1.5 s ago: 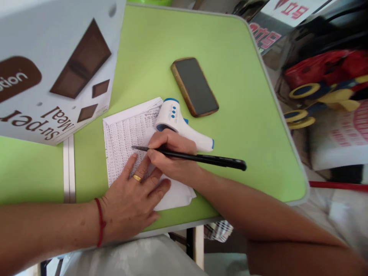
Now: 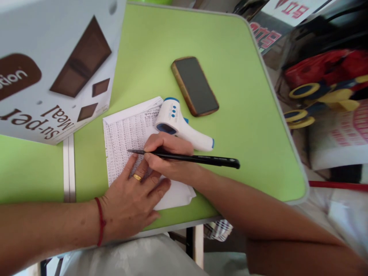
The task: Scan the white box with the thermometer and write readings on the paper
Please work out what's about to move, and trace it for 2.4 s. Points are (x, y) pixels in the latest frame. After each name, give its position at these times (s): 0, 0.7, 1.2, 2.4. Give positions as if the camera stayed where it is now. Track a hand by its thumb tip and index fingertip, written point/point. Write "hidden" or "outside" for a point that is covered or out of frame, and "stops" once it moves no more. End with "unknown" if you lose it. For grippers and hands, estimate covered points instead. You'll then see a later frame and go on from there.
black pen: (180, 157) (182, 157) (184, 155) (174, 150)
right hand: (148, 154)/(149, 158) (150, 154)/(151, 158) (150, 153)/(152, 156) (150, 141)/(144, 140)

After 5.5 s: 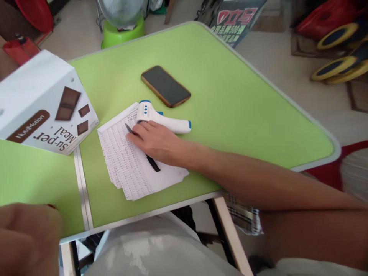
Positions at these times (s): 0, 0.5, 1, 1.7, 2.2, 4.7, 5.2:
black pen: (144, 150) (142, 149) (142, 149) hidden hidden (144, 148) (155, 140)
white and blue infrared thermometer: (160, 119) (151, 119) (144, 108) (119, 153) (121, 153) (148, 122) (148, 122)
white NutriMotion meal box: (46, 106) (36, 111) (50, 111) (83, 119) (82, 117) hidden (56, 104)
right hand: (134, 138)/(130, 139) (156, 132)/(162, 118) (143, 127)/(141, 115) (116, 171)/(118, 167) (116, 171)/(119, 166) (134, 138)/(126, 136) (126, 137)/(125, 139)

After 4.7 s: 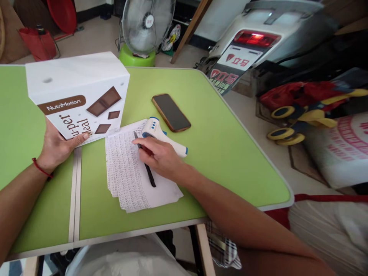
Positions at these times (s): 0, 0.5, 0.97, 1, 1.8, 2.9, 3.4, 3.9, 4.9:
black pen: (145, 161) (160, 155) (160, 151) (160, 151) (153, 154) (157, 153) stops
white NutriMotion meal box: hidden (79, 96) (89, 95) stops
right hand: (141, 149)/(133, 145) (137, 145)/(134, 148) (134, 150)/(134, 149) (134, 150)/(134, 149) (130, 153)/(129, 153) (135, 151)/(134, 153) (136, 151)/(135, 153) (135, 150)/(135, 152) (132, 153)/(131, 154)

